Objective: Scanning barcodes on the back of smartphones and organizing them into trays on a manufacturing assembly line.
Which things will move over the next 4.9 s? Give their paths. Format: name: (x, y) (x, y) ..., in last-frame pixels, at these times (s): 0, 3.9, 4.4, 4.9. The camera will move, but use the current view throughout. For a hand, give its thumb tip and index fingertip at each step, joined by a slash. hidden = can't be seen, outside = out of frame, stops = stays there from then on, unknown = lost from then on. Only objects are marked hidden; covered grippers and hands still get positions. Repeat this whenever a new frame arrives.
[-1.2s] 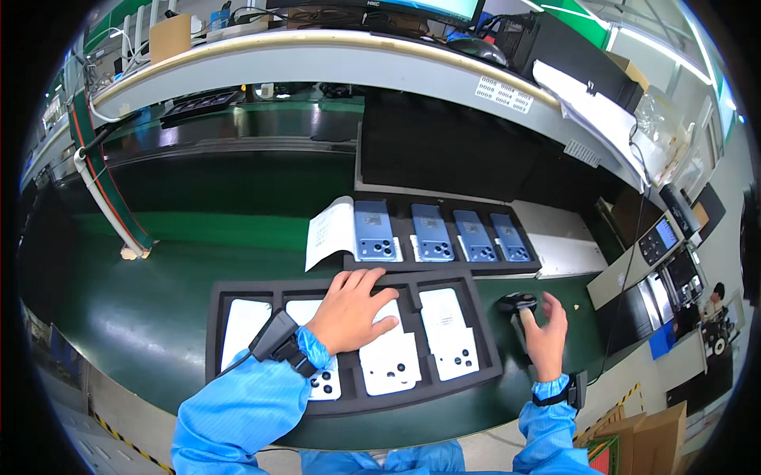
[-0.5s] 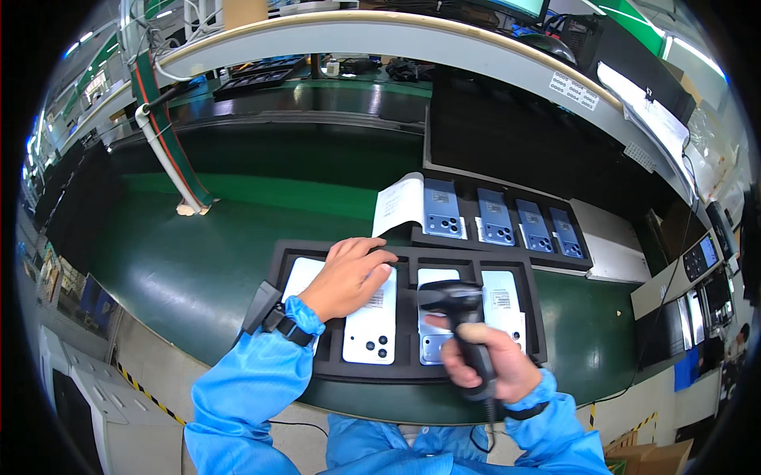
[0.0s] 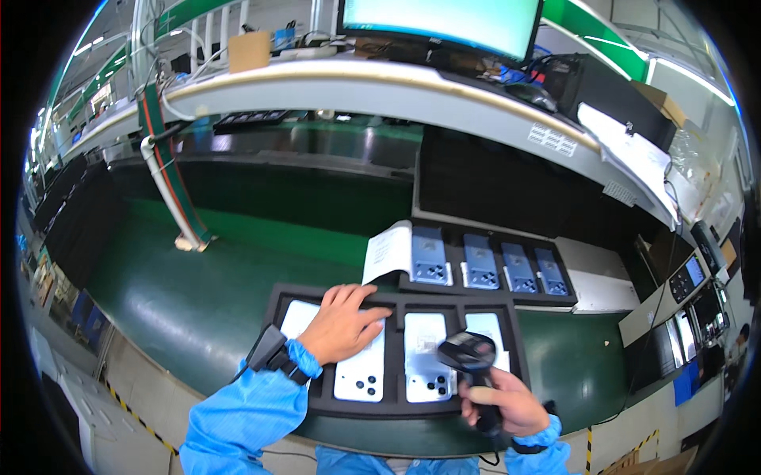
black handheld barcode scanner: (476, 370) (567, 352) stops
left hand: (377, 326)/(386, 313) (373, 309)/(364, 294) (377, 307)/(369, 293) (371, 308)/(370, 297)

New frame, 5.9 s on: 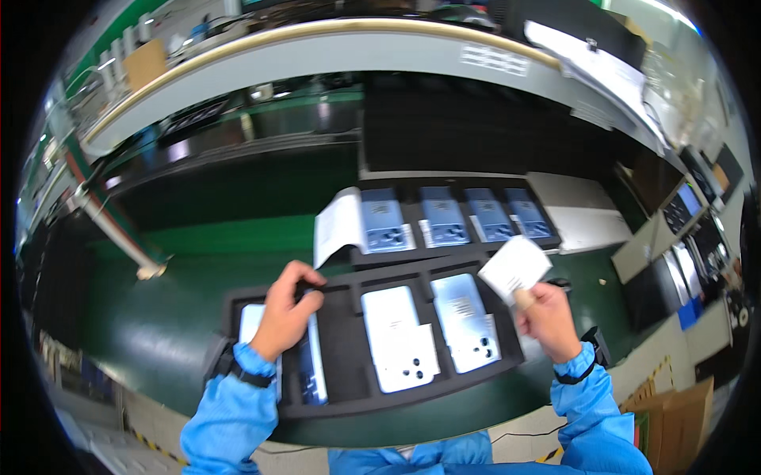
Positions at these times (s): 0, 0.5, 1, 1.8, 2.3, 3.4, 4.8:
black handheld barcode scanner: (560, 289) (560, 289) (565, 292) (282, 375) (270, 359) (565, 289) (568, 291)
light blue smartphone: (253, 336) (253, 336) (253, 336) (250, 358) (257, 339) (255, 367) (239, 365)
white barcode label: (515, 268) (356, 368) stops
left hand: (316, 297)/(317, 284) (335, 311)/(332, 296) (292, 324)/(272, 281) (237, 288)/(243, 279) (231, 293)/(237, 286) (278, 321)/(261, 282) (258, 309)/(248, 293)
right hand: (516, 294)/(512, 308) (457, 313)/(470, 314) (557, 303)/(558, 293) (273, 383)/(275, 383) (259, 378)/(259, 367) (559, 291)/(562, 294) (560, 291)/(565, 291)

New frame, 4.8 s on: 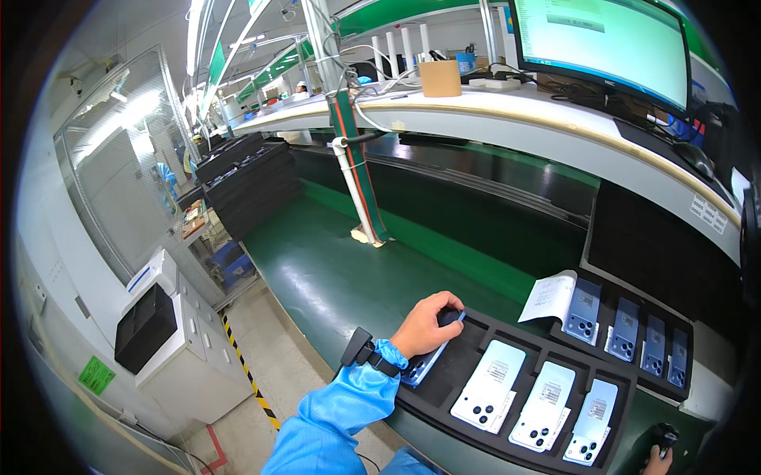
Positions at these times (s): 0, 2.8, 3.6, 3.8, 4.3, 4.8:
black foam tray of phones: (521, 394) (521, 394) (521, 394) (521, 394) (514, 391) (568, 369)
light blue smartphone: (490, 385) (490, 385) (490, 385) (490, 385) (485, 381) (537, 360)
light blue smartphone: (428, 354) (434, 352) (434, 345) (447, 361) (428, 352) (467, 326)
white barcode label: (504, 411) (504, 411) (501, 410) (500, 410) (498, 409) (553, 390)
white barcode label: hidden hidden (432, 367) (444, 383) (435, 382) (490, 363)
left hand: (459, 324)/(458, 308) (461, 327)/(461, 309) (453, 316)/(457, 290) (468, 337)/(468, 302) (410, 352)/(413, 309) (426, 344)/(430, 302)

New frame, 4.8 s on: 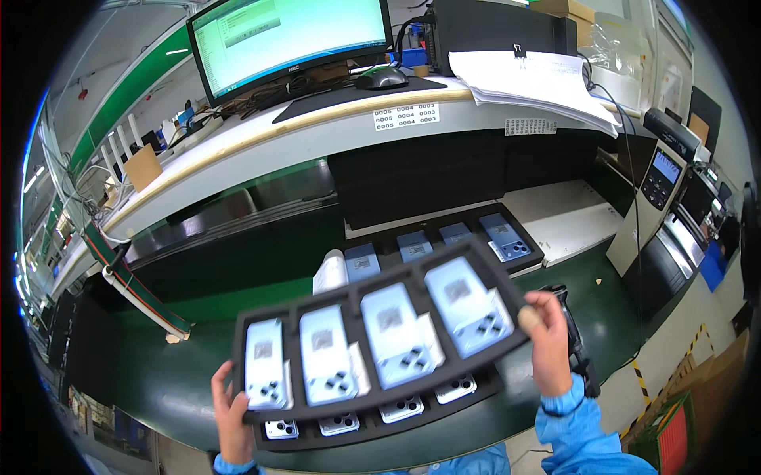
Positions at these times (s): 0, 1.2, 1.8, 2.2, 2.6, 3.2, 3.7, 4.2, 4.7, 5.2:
black handheld barcode scanner: (570, 327) (570, 327) (499, 354) (504, 342) (523, 314) (519, 311) (515, 312) (511, 313) (509, 312) (503, 312)
black foam tray of phones: (369, 338) (429, 254) stops
light blue smartphone: (326, 354) (411, 255) stops
light blue smartphone: (265, 363) (361, 267) stops
light blue smartphone: (453, 385) (453, 385) (453, 385) (453, 385) (453, 385) (453, 385) (440, 368) (437, 364) stops
left hand: (249, 398)/(230, 363) (406, 345)/(421, 326) (428, 345)/(446, 318) (441, 349)/(453, 320) (460, 345)/(456, 323) (460, 350)/(456, 329) (454, 337)/(443, 319) (448, 335)/(434, 302) stops
right hand: (520, 314)/(525, 298) (563, 287)/(584, 262) (492, 366)/(504, 323) (501, 356)/(511, 315) (528, 322)/(535, 289) stops

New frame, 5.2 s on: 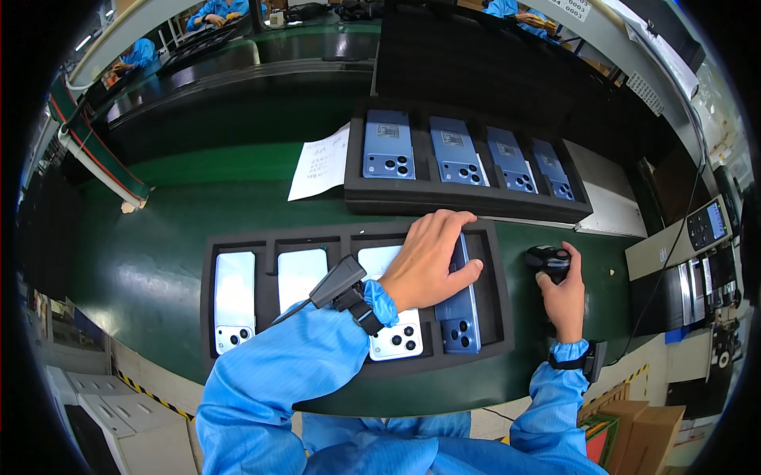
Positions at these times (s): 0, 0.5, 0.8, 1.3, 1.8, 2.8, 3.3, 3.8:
black handheld barcode scanner: (549, 265) (549, 286) (549, 286) (549, 286) (549, 286) (552, 279) (433, 331) (558, 286)
white barcode label: hidden hidden (703, 279) (701, 277) (657, 287) (483, 304) stops
left hand: (473, 265)/(468, 218) (475, 265)/(471, 219) (480, 263)/(473, 219) (482, 265)/(476, 222) (473, 265)/(466, 223) (446, 269)/(444, 241) (398, 260)/(395, 243) (403, 270)/(410, 246)
right hand: (543, 275)/(563, 244) (590, 264)/(624, 247) (690, 270)/(686, 267) (695, 264)/(689, 263) (648, 283)/(644, 285) (544, 290)/(549, 282) (432, 343)/(419, 338) (548, 292)/(550, 286)

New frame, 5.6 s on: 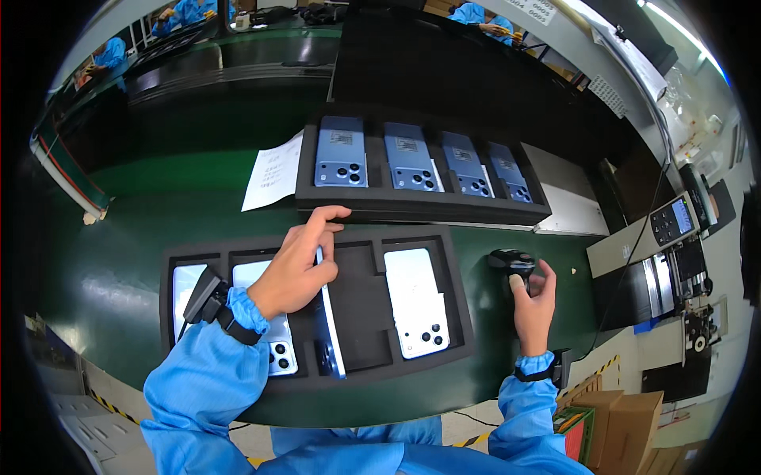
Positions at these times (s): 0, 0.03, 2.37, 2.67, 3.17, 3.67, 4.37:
light blue smartphone: (327, 315) (328, 314) (333, 315) (338, 308) stops
light blue smartphone: (266, 321) (266, 321) (266, 321) (266, 321) (266, 321) (265, 316) (360, 291)
white barcode label: hidden hidden (606, 260) (389, 306) (371, 322) stops
left hand: (328, 268)/(345, 211) (326, 269)/(345, 210) (347, 265)/(341, 242) (355, 263)/(342, 245) (355, 281)/(355, 250) (294, 313)/(273, 278) (364, 283)/(341, 239)
right hand: (515, 280)/(530, 270) (518, 281)/(536, 267) (595, 272)/(594, 266) (411, 326)/(416, 334) (477, 302)/(490, 288) (452, 297)/(466, 272) (504, 299)/(511, 279)

